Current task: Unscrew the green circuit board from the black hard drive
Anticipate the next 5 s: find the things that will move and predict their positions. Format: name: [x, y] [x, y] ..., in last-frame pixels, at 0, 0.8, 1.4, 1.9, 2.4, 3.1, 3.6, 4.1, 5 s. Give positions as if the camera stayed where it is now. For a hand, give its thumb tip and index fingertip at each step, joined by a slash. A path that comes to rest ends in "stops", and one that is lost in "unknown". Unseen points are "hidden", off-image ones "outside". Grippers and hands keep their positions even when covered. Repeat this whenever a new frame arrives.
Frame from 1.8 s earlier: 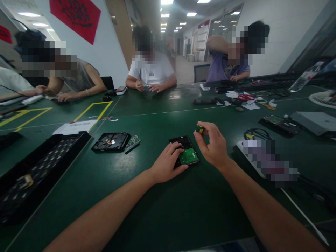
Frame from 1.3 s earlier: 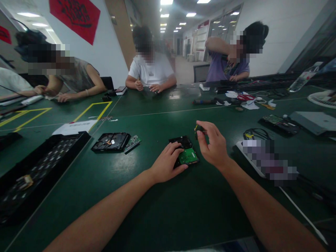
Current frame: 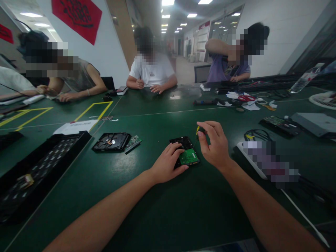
right hand: [201, 133]/[197, 123] [200, 133]/[197, 123] [195, 134]/[198, 126] [199, 134]/[198, 122] [200, 133]/[197, 121] [199, 133]/[197, 122] [194, 136]/[198, 127] [197, 134]/[198, 123] [199, 134]/[198, 123]

